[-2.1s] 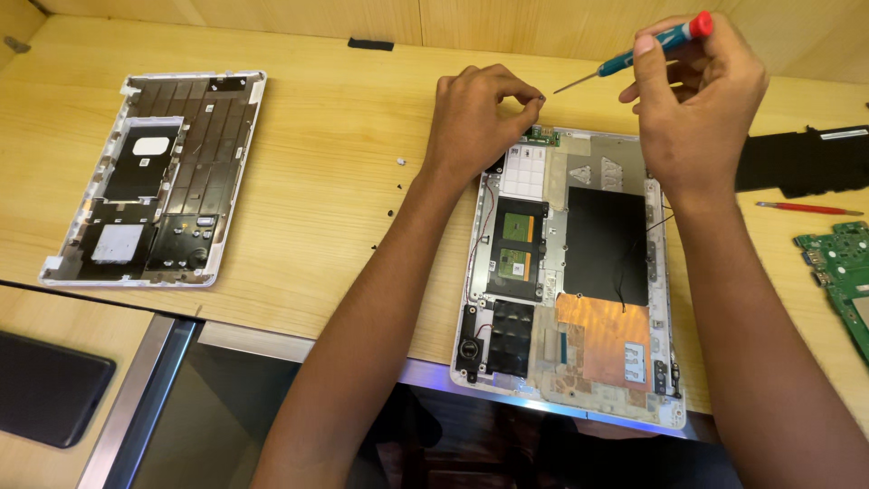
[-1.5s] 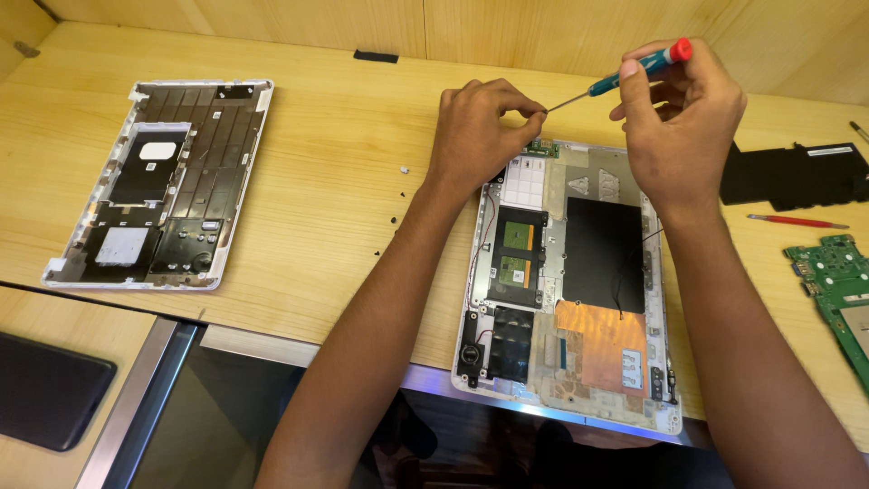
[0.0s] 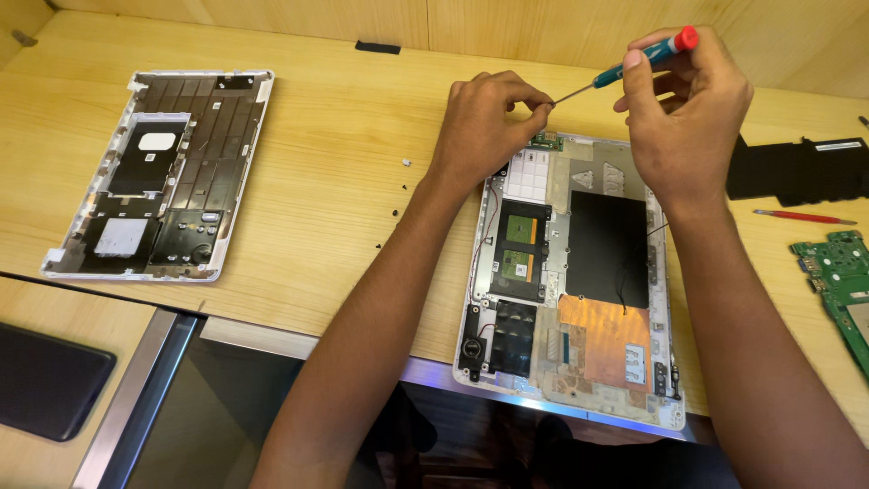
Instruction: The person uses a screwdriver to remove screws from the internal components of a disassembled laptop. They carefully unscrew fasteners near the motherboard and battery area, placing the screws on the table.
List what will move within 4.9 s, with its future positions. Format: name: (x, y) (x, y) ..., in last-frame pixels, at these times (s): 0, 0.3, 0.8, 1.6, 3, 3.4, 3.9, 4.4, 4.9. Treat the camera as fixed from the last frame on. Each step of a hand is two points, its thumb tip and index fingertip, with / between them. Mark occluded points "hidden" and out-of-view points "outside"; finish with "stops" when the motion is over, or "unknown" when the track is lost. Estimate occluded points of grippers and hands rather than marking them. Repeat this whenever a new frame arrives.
teal screwdriver with red cap: (621, 71) (622, 72) (629, 64) (633, 55) (641, 57) (641, 51) (636, 56) stops
tiny black screw: (553, 105) (553, 106) (553, 98) (556, 83) (560, 83) (559, 82) (558, 86) stops
left hand: (545, 108)/(550, 113) (550, 110)/(553, 112) (551, 99)/(555, 105) (550, 85)/(562, 87) (551, 86)/(561, 89) (552, 87)/(562, 90) (554, 92)/(562, 95) (552, 97)/(562, 92) (552, 105)/(563, 93)
right hand: (634, 48)/(635, 56) (636, 48)/(636, 56) (645, 37)/(653, 48) (648, 27)/(652, 43) (663, 38)/(661, 36) (661, 20)/(668, 40) (654, 26)/(660, 40) (648, 28)/(662, 51) (648, 28)/(661, 49)

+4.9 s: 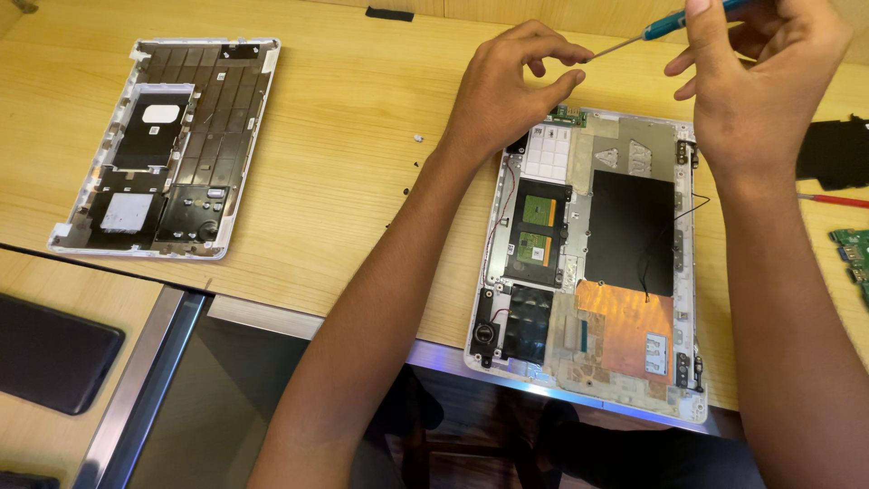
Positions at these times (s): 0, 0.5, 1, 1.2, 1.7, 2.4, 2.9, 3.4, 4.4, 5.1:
teal screwdriver with red cap: (672, 23) (671, 22) (666, 26) (665, 26) (611, 63) (601, 72) (599, 74) (595, 74) (617, 58) (630, 48)
tiny black screw: (589, 58) (586, 59) (582, 62) (581, 63) (553, 102) (552, 107) (555, 107) (552, 106) (557, 96) (569, 84)
left hand: (579, 74)/(591, 61) (581, 66)/(590, 60) (583, 69)/(588, 60) (585, 76)/(591, 46) (532, 17)/(561, 36) (533, 25)/(559, 39) (533, 23)/(558, 38) (532, 30)/(562, 36) (549, 74)/(569, 42) (577, 100)/(571, 96)
right hand: outside/(707, 8) outside/(700, 16) outside/(695, 13) outside/(694, 17) (616, 36)/(626, 40) (604, 46)/(616, 50) (604, 52)/(615, 51) (600, 49)/(611, 49) (626, 28)/(637, 35) (644, 17)/(656, 32)

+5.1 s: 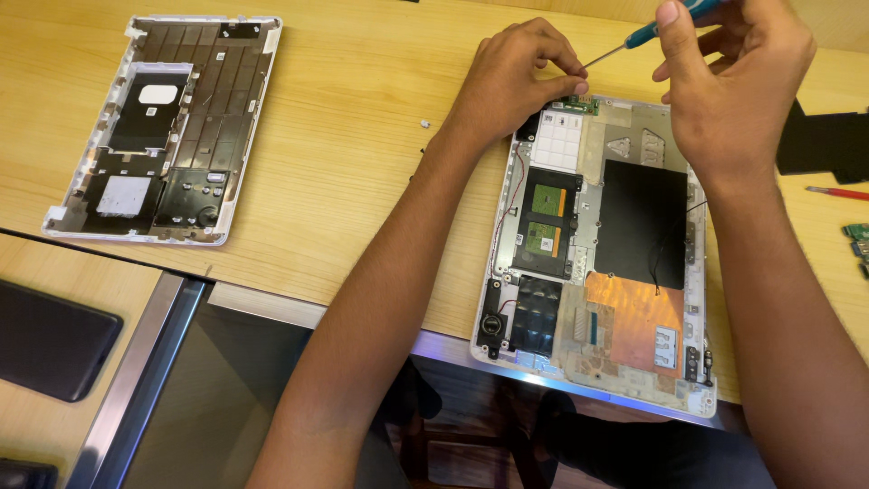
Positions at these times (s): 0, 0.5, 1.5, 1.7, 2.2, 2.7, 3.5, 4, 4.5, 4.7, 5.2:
teal screwdriver with red cap: (650, 31) (654, 28) (666, 21) (665, 20) (666, 21) (664, 20) (665, 20) (661, 24) (659, 16) (674, 10) outside
tiny black screw: (582, 69) (584, 67) (587, 61) (587, 61) (589, 60) (587, 57) (582, 63) (583, 65) (587, 62) (592, 57) (594, 35)
left hand: (590, 86)/(585, 82) (586, 92)/(574, 78) (584, 60)/(590, 61) (586, 69)/(588, 70) (588, 64)/(587, 65) (573, 60)/(589, 64) (571, 70)/(588, 71) (572, 70)/(587, 73) (581, 66)/(591, 67) (588, 60)/(595, 62) (591, 33)/(600, 37)
right hand: outside/(678, 14) outside/(680, 2) outside outside outside outside outside outside outside outside outside

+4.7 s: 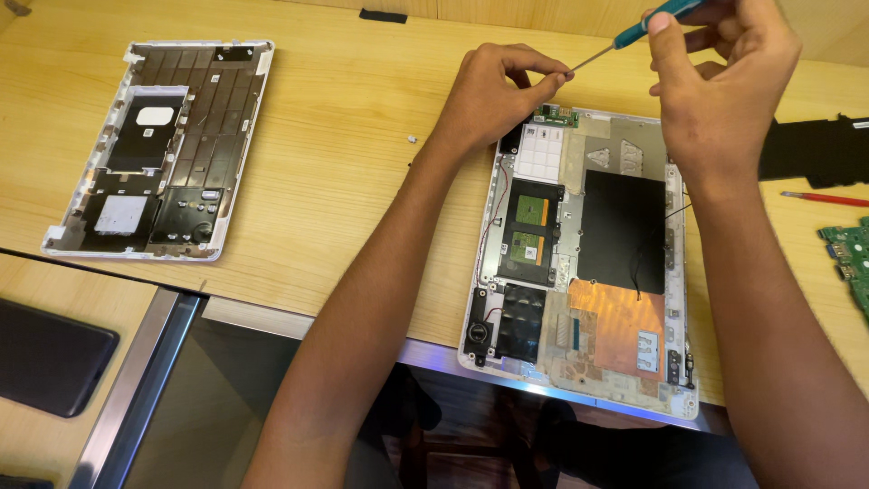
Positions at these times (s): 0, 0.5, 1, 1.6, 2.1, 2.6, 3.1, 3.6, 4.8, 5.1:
teal screwdriver with red cap: (639, 30) (652, 10) (656, 10) (649, 19) (599, 56) (588, 64) (586, 67) (587, 66) (586, 69) (582, 72)
tiny black screw: (568, 73) (568, 53) (568, 51) (580, 56) (544, 103) stops
left hand: (564, 76)/(571, 78) (565, 52)/(574, 55) (565, 52)/(577, 54) (569, 66)/(580, 61) (515, 19)/(541, 39) (517, 29)/(541, 46) (550, 21)/(561, 40) (543, 18)/(560, 47) (546, 26)/(562, 40) (547, 29)/(561, 41)
right hand: (658, 11)/(678, 8) outside outside outside (604, 41)/(636, 26) (594, 48)/(625, 36) (592, 52)/(616, 40) (594, 49)/(618, 34) (593, 50)/(613, 40) (587, 53)/(611, 39)

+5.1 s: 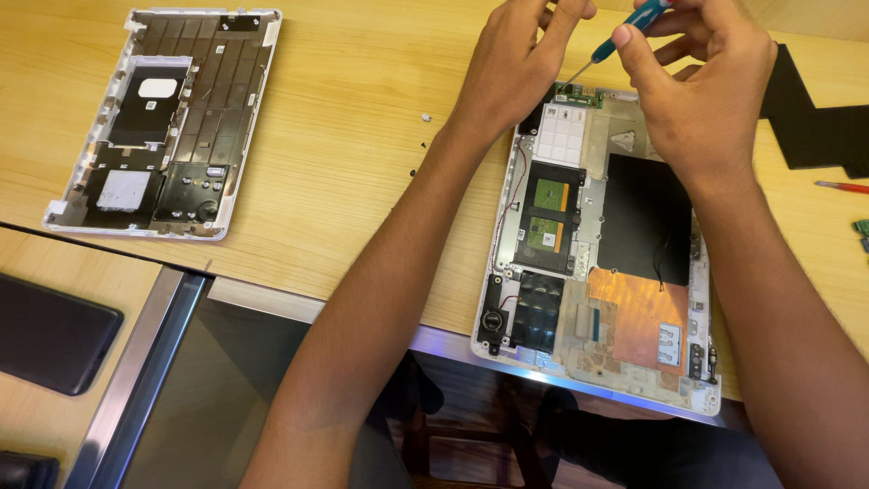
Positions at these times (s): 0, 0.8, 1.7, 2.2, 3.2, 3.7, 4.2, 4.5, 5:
teal screwdriver with red cap: (612, 45) (615, 36) (583, 28) (583, 32) hidden hidden hidden hidden hidden
left hand: outside/(592, 9) (640, 3)/(655, 0) outside/(580, 6) outside/(577, 13) outside/(590, 14) unknown
right hand: (620, 23)/(647, 8) (613, 30)/(626, 22) (576, 14)/(589, 8) outside (596, 1)/(643, 12) (603, 1)/outside outside (610, 5)/outside (579, 11)/outside

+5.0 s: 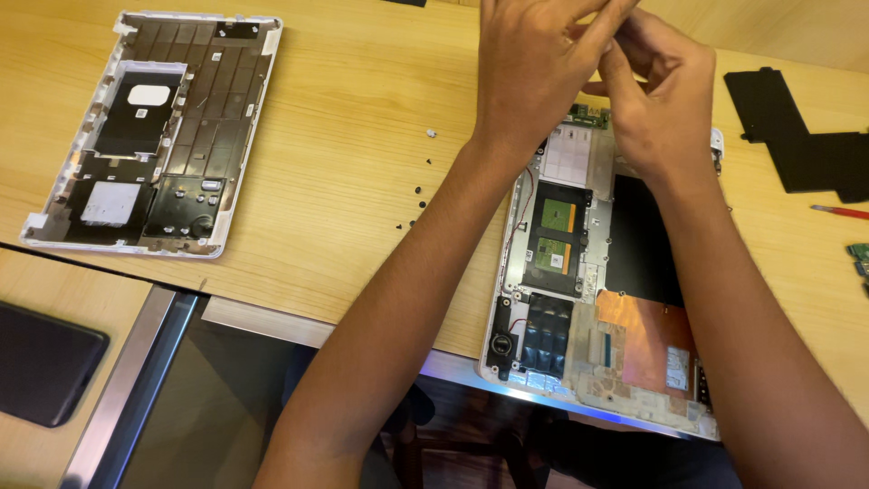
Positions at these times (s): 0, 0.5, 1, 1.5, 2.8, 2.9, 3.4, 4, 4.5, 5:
teal screwdriver with red cap: hidden hidden hidden hidden hidden hidden (646, 45) (664, 51) (650, 52) (642, 33)
left hand: outside/(611, 21) outside/(600, 39) unknown
right hand: (594, 35)/(587, 12) (601, 27)/(592, 15) (599, 36)/(595, 22) (614, 32)/(632, 49) (597, 35)/(630, 35) (601, 33)/(610, 24) outside/(713, 8) outside/(725, 12) outside/(691, 0) (634, 5)/(650, 1)

